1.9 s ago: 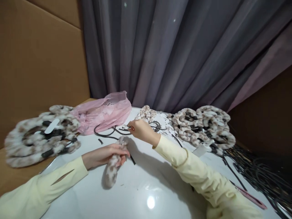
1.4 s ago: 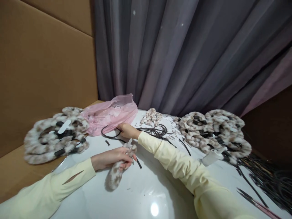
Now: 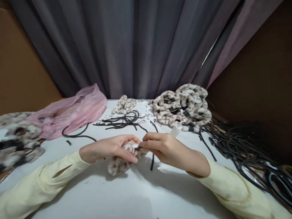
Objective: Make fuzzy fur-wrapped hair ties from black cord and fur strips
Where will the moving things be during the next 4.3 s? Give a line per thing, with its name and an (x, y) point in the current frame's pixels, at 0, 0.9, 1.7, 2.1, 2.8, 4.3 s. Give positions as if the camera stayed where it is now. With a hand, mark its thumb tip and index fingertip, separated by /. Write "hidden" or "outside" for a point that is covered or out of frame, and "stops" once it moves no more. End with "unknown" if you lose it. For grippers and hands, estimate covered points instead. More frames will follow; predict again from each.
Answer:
fuzzy white and brown spotted fur ring: (124, 158) (131, 150) (135, 149) (133, 149) (132, 145) (136, 147)
black cord piece: (141, 147) (141, 146) (144, 147) (148, 157) (145, 158) (172, 169)
left hand: (138, 161)/(142, 148) (142, 145)/(140, 143) (136, 149)/(138, 143) (138, 149)/(134, 141) (137, 146)/(135, 142) (129, 143)/(131, 145)
right hand: (147, 145)/(139, 149) (146, 143)/(141, 147) (151, 142)/(144, 147) (141, 149)/(141, 152) (138, 146)/(141, 148) (145, 147)/(142, 147)

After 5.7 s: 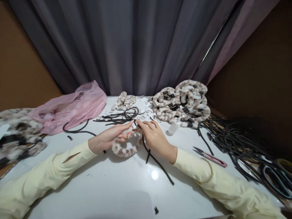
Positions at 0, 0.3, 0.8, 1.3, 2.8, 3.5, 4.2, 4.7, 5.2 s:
fuzzy white and brown spotted fur ring: (127, 143) (127, 143) (125, 149) (125, 149) (138, 137) (143, 145) (129, 142) (130, 139) (138, 133)
black cord piece: (156, 161) (151, 150) (139, 137) (138, 138) (154, 134) (142, 142) (145, 128) (136, 131) (140, 135)
left hand: (135, 123)/(133, 132) (137, 128)/(137, 131) (140, 135)/(136, 139) (142, 131)/(138, 138) (139, 138)/(138, 139) (137, 149)/(144, 146) (133, 128)/(129, 130) (134, 125)/(130, 128) (134, 135)/(130, 141)
right hand: (144, 131)/(136, 122) (150, 116)/(151, 118) (141, 136)/(139, 140) (141, 135)/(140, 140) (147, 132)/(141, 135) (143, 134)/(138, 138) (141, 141)/(132, 131) (134, 135)/(135, 137) (141, 137)/(142, 144)

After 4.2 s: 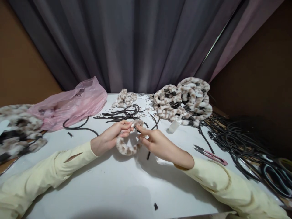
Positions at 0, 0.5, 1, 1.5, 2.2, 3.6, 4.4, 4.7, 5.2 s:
fuzzy white and brown spotted fur ring: (130, 139) (130, 136) (138, 130) (140, 135) (140, 141) (143, 136) (136, 130) (135, 122) (136, 120)
black cord piece: (146, 125) (136, 129) (141, 132) (141, 135) (144, 136) (140, 138) (138, 127) (135, 120) (136, 120)
left hand: (134, 125)/(130, 127) (135, 122)/(131, 125) (135, 133)/(131, 138) (133, 138)/(134, 143) (138, 149)/(143, 150) (141, 141)/(145, 137) (141, 116)/(135, 124) (137, 113)/(135, 118) (134, 117)/(136, 121)
right hand: (141, 139)/(133, 128) (135, 133)/(136, 134) (141, 135)/(142, 141) (151, 133)/(145, 138) (145, 129)/(144, 125) (147, 138)/(142, 139) (138, 131)/(137, 122) (133, 124)/(134, 122) (136, 123)/(134, 125)

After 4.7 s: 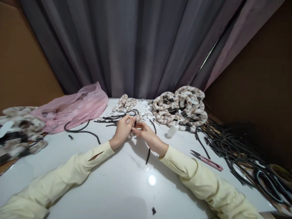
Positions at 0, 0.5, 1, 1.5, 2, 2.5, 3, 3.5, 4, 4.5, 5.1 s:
fuzzy white and brown spotted fur ring: (135, 127) (136, 124) (136, 125) (142, 126) (144, 131) (141, 144) (142, 147) (143, 143) (143, 141) (143, 141) (139, 144)
black cord piece: (135, 124) (136, 124) (135, 127) (141, 123) (142, 122) (139, 138) (142, 141) (143, 141) (143, 139) (143, 138) (139, 138)
left hand: (137, 117)/(135, 122) (134, 121)/(136, 125) (133, 121)/(136, 125) (137, 121)/(139, 124) (141, 124)/(141, 125) (138, 150)/(140, 153) (141, 155)/(142, 153) (141, 146)/(146, 142) (138, 141)/(143, 140) (139, 138)/(141, 139) (142, 133)/(139, 137)
right hand: (133, 128)/(134, 126) (135, 127)/(134, 129) (141, 132)/(141, 136) (149, 123)/(144, 127) (145, 121)/(141, 124) (147, 146)/(143, 142) (143, 150)/(147, 154) (146, 144)/(142, 145) (145, 144)/(140, 140) (149, 143)/(143, 141) (148, 138)/(141, 133)

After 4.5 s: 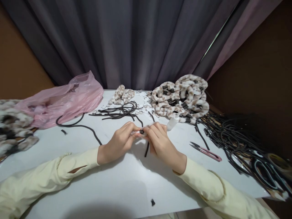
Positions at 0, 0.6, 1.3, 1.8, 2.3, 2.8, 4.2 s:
fuzzy white and brown spotted fur ring: (141, 134) (138, 138) (136, 137) (139, 134) (142, 130) (141, 131) (143, 144)
black cord piece: (141, 132) (138, 131) (137, 129) (137, 136) (148, 150) (137, 131) (144, 135)
left hand: (138, 132)/(140, 133) (141, 126)/(137, 131) (142, 122)/(135, 129) (137, 126)/(138, 130) (137, 129)/(139, 131) (137, 127)/(138, 129) (142, 135)/(143, 139)
right hand: (148, 136)/(141, 135) (148, 131)/(140, 126) (135, 133)/(136, 135) (136, 134)/(138, 142) (137, 135)/(137, 143) (147, 144)/(140, 146) (144, 130)/(142, 134)

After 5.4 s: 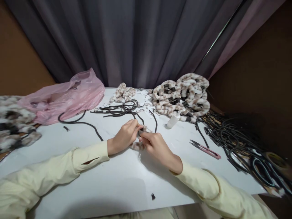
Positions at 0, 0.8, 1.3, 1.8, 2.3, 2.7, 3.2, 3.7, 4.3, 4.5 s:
fuzzy white and brown spotted fur ring: (139, 139) (143, 149) (145, 152) (136, 134) (139, 132) (143, 132) (145, 129) (140, 136) (143, 141) (141, 138)
black cord piece: (140, 132) (145, 135) (146, 136) (138, 121) (141, 124) (141, 128) (140, 129) (141, 131) (144, 133) (142, 128)
left hand: (140, 126)/(138, 131) (144, 131)/(141, 135) (146, 133)/(143, 136) (141, 119)/(135, 122) (144, 120)/(137, 127) (141, 124)/(138, 125) (140, 125)/(138, 130) (139, 126)/(137, 131) (143, 131)/(140, 134) (142, 124)/(138, 127)
right hand: (143, 139)/(145, 147) (147, 131)/(144, 131) (146, 130)/(141, 133) (150, 139)/(137, 129) (139, 129)/(140, 130) (137, 133)/(141, 141) (139, 132)/(138, 138) (143, 130)/(143, 132) (146, 128)/(143, 130) (152, 124)/(144, 118)

